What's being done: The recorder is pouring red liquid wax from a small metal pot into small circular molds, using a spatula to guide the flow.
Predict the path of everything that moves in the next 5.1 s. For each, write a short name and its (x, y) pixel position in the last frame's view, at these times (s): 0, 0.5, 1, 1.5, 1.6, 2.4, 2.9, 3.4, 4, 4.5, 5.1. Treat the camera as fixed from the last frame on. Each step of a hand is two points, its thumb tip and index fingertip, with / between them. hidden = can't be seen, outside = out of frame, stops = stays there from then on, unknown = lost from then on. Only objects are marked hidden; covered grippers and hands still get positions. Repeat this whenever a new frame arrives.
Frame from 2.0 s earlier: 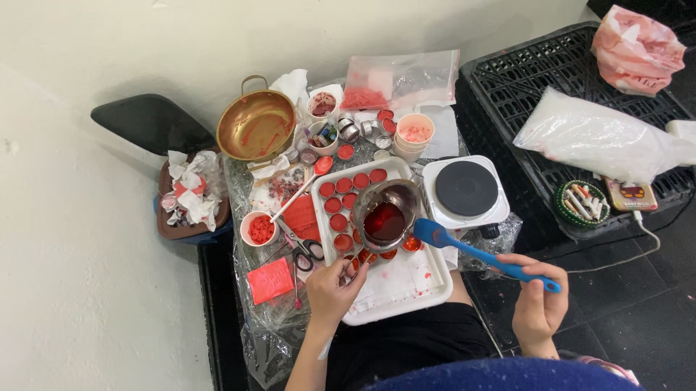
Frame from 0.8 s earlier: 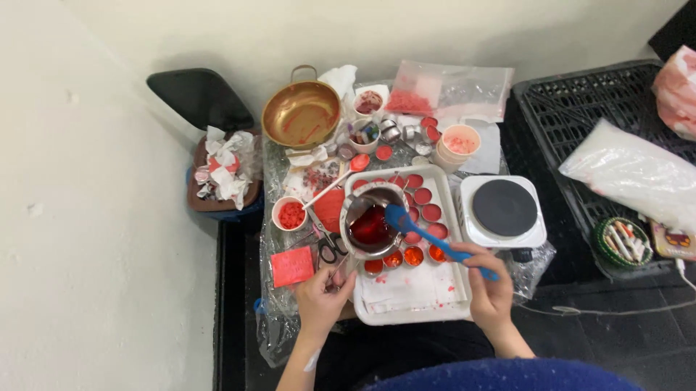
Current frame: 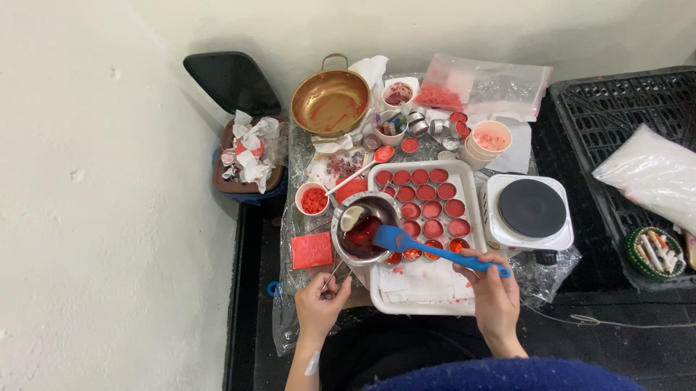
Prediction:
small steel melting pot: (365, 228) (364, 228) (366, 229) (368, 230) (368, 231) (363, 230) (362, 228) (363, 230) (367, 232) (380, 229) (388, 224)
blue silicone spatula: (440, 252) (459, 272) (465, 267) (445, 260) (435, 258) (456, 262) (462, 266) (457, 261) (426, 249) (446, 249) (489, 258)
left hand: (349, 279)/(336, 291) (346, 277)/(331, 290) (347, 279)/(332, 292) (347, 280)/(328, 296) (347, 282)/(329, 298) (343, 281)/(328, 295) (343, 280)/(326, 294) (344, 280)/(327, 294) (346, 282)/(327, 297) (357, 279)/(338, 291) (365, 271)/(346, 281)
right hand: (494, 267)/(482, 259) (509, 294)/(495, 281) (517, 292)/(504, 281) (486, 287)/(476, 279) (472, 282)/(463, 274) (514, 275)/(501, 269) (514, 284)/(505, 278) (509, 278)/(499, 274) (462, 262)/(453, 256) (501, 259)/(487, 255) (546, 277)/(532, 269)

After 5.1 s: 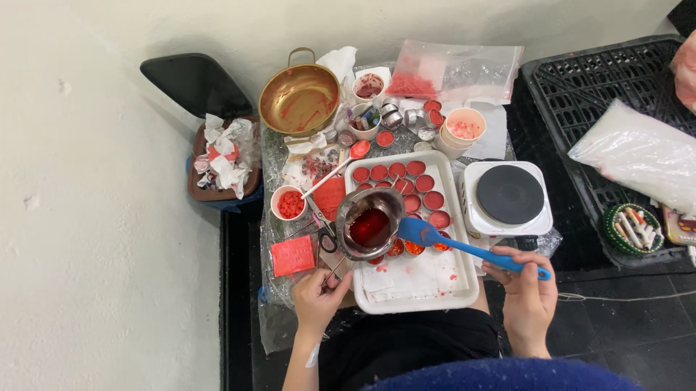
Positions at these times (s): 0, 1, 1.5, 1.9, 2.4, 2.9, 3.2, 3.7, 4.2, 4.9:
small steel melting pot: (370, 223) (368, 224) (372, 226) (373, 227) (370, 226) (367, 223) (367, 223) (382, 223) (394, 219) (394, 218)
blue silicone spatula: (473, 250) (475, 260) (447, 245) (434, 246) (463, 252) (467, 265) (467, 267) (453, 247) (452, 247) (500, 264)
left hand: (350, 273)/(331, 285) (346, 275)/(329, 286) (348, 276)/(331, 287) (350, 277)/(332, 288) (348, 276)/(330, 287) (345, 274)/(328, 285) (345, 274)/(328, 284) (358, 272)/(338, 285) (369, 267)/(348, 278) (369, 265)/(347, 277)
right hand: (531, 265)/(516, 258) (530, 281)/(516, 273) (489, 264)/(478, 257) (478, 252)/(466, 251) (520, 264)/(506, 261) (517, 288)/(504, 281) (517, 293)/(503, 287) (495, 269)/(485, 261) (510, 259)/(495, 255) (562, 288)/(541, 279)

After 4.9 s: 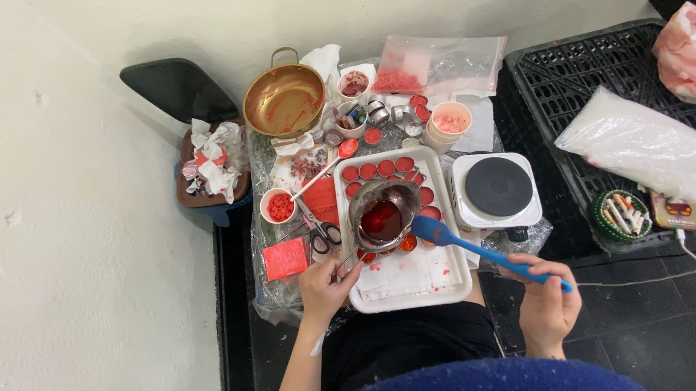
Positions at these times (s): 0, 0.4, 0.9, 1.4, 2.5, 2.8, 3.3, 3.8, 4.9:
small steel melting pot: (383, 215) (383, 215) (387, 215) (390, 214) (415, 205) (413, 205) (414, 204) (407, 205) (338, 224)
blue silicone spatula: (490, 255) (489, 259) (479, 247) (443, 238) (523, 267) (523, 267) (518, 249) (473, 240) (439, 253)
left hand: (361, 264)/(339, 277) (361, 263)/(340, 274) (363, 265)/(341, 277) (365, 264)/(343, 276) (386, 253)/(365, 264) (384, 253)/(363, 265) (384, 253)/(363, 264) (380, 256)/(359, 265) (320, 275)/(305, 287)
right hand: (552, 277)/(532, 268) (550, 286)/(531, 276) (535, 277)/(524, 267) (502, 251)/(489, 248) (593, 303)/(570, 292) (594, 299)/(571, 290) (591, 274)/(567, 272) (521, 256)/(506, 251) (498, 263)/(482, 257)

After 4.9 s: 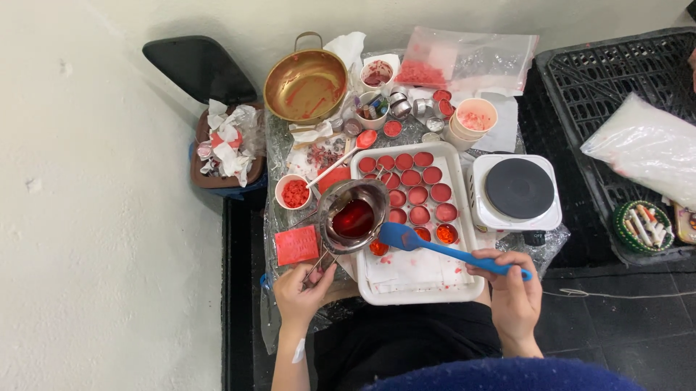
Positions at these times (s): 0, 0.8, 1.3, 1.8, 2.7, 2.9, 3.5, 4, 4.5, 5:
small steel melting pot: (353, 216) (355, 218) (360, 222) (356, 221) (351, 221) (351, 221) (359, 219) (373, 215) stops
blue silicone spatula: (455, 253) (454, 260) (423, 239) (449, 247) (457, 263) (442, 251) (416, 240) (468, 251) (488, 263) (482, 263)
left hand: (332, 266)/(317, 277) (334, 268)/(319, 280) (340, 272)/(323, 283) (337, 272)/(319, 283) (331, 273)/(315, 286) (331, 272)/(315, 285) (340, 270)/(322, 283) (350, 265)/(332, 277) stops
right hand: (516, 268)/(499, 261) (510, 281)/(494, 277) (468, 240)/(455, 241) (512, 257)/(495, 253) (517, 288)/(501, 280) (495, 275)/(482, 268) (470, 243)/(456, 246) (527, 270)/(511, 264) (552, 292)/(534, 282) (542, 295)/(524, 287)

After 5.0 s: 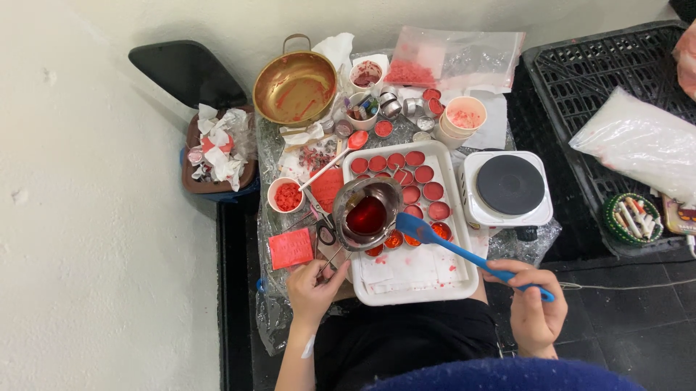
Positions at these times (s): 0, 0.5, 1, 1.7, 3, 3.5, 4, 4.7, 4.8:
small steel melting pot: (368, 212) (367, 212) (371, 209) (397, 206) stops
blue silicone spatula: (473, 257) (432, 235) (441, 234) (497, 260) (456, 235) (476, 241) (502, 261) (481, 266) (477, 265)
left hand: (345, 263)/(326, 276) (345, 264)/(327, 276) (348, 260)/(328, 273) (369, 256)/(350, 265) stops
right hand: (533, 287)/(515, 279) (474, 249)/(461, 243) (504, 243)/(488, 237) (566, 289)/(547, 272) (506, 246)/(491, 241) (547, 259)/(529, 252) (577, 296)/(555, 283) (540, 302)/(524, 286) (535, 296)/(519, 283)

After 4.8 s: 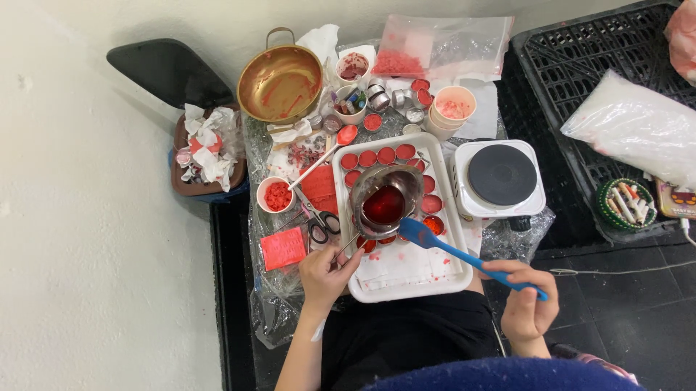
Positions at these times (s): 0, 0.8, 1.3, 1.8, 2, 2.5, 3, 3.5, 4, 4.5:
small steel melting pot: (386, 201) (385, 201) (385, 201) (405, 197) (414, 196) stops
blue silicone spatula: (471, 260) (481, 256) (490, 253) (476, 227) (477, 222) (500, 233) (523, 260) (523, 262) (485, 230) (515, 244)
left hand: (360, 251)/(340, 263) (359, 251)/(341, 262) (359, 252)/(340, 262) (375, 246)/(353, 256) (381, 243)/(359, 256) (385, 243)/(363, 255) stops
right hand: (530, 289)/(513, 276) (540, 287)/(524, 271) (553, 289)/(538, 272) (523, 252)/(511, 244) (522, 245)/(510, 237) (571, 255)/(554, 247) (594, 302)/(574, 286) (592, 309)/(575, 287) (542, 244)/(525, 241) (591, 272)/(567, 264)

